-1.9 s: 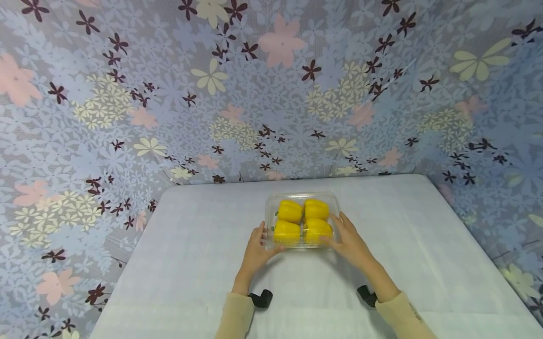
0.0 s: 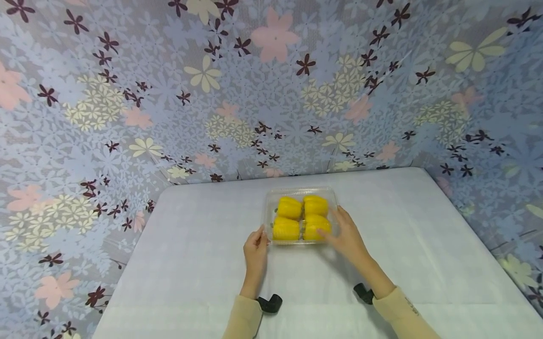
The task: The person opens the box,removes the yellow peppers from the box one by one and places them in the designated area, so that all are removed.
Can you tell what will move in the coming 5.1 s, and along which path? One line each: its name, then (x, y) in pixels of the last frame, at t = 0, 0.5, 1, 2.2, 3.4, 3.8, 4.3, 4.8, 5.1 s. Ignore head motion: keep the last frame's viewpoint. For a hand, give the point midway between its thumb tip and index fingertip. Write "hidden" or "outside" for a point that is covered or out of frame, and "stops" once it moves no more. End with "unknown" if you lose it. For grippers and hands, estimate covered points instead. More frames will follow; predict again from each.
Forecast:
clear plastic clamshell box: (302, 216) (302, 210) (301, 202) (301, 207) stops
yellow bell pepper: (317, 228) (317, 228) (317, 228) (317, 228) (315, 228) (315, 228) (315, 228) (319, 218) (336, 205)
right hand: (329, 218) (339, 182) (337, 159) (329, 173) (318, 224) (317, 224) (316, 224) (321, 214) (337, 200)

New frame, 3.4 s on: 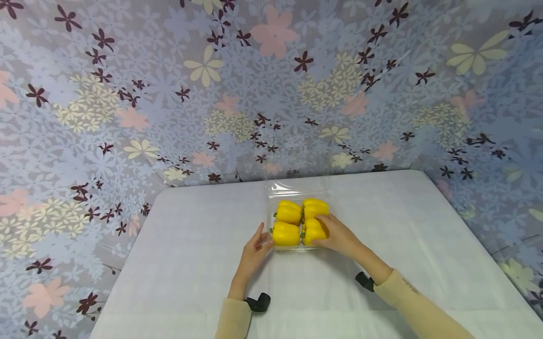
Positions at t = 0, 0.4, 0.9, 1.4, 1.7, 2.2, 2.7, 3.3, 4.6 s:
yellow bell pepper: (316, 232) (315, 232) (315, 232) (320, 222) (337, 208) (356, 207) (359, 214) (359, 215) (364, 217)
right hand: (319, 228) (317, 228) (317, 228) (321, 218) (338, 204) (359, 201) (362, 208) (364, 208) (316, 210)

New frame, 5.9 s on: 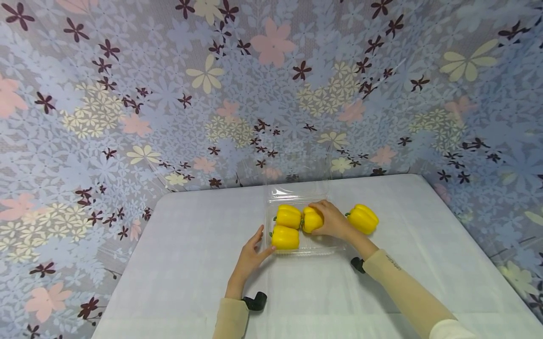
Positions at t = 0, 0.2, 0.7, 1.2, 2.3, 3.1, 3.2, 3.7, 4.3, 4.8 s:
yellow bell pepper: (313, 218) (315, 217) (335, 206) (354, 202) (382, 202) (394, 213) (395, 215) (396, 219) (396, 221) (400, 222)
right hand: (316, 218) (317, 215) (336, 205) (357, 200) (386, 199) (399, 211) (399, 213) (399, 216) (394, 212) (352, 205)

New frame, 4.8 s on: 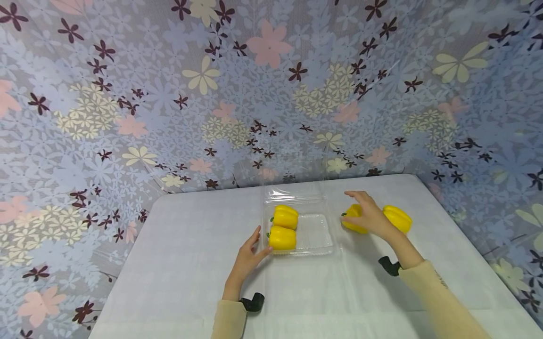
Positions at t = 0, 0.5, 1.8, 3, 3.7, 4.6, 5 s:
yellow bell pepper: (283, 238) (283, 238) (281, 238) (290, 231) (308, 222) (334, 221) (347, 223)
right hand: (349, 204) (302, 221) (284, 235) (294, 226) (313, 217) (339, 216) (353, 218)

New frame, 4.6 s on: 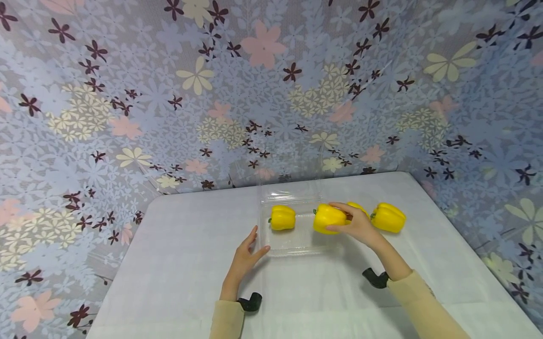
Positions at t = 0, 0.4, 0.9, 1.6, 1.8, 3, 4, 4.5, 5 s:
yellow bell pepper: (329, 219) (342, 221) (358, 235) (362, 248) (363, 250) stops
right hand: (334, 214) (348, 216) (362, 228) (365, 241) (366, 243) (348, 221) (300, 213) (288, 216) (286, 217)

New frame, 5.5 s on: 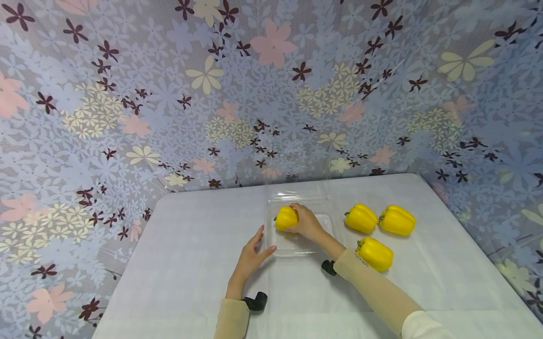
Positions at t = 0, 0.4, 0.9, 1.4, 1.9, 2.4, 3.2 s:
yellow bell pepper: (288, 218) (297, 215) (327, 214) (352, 213) (374, 223) (396, 235) (413, 255)
right hand: (293, 217) (303, 212) (333, 210) (358, 210) (380, 218) (403, 230) (417, 251)

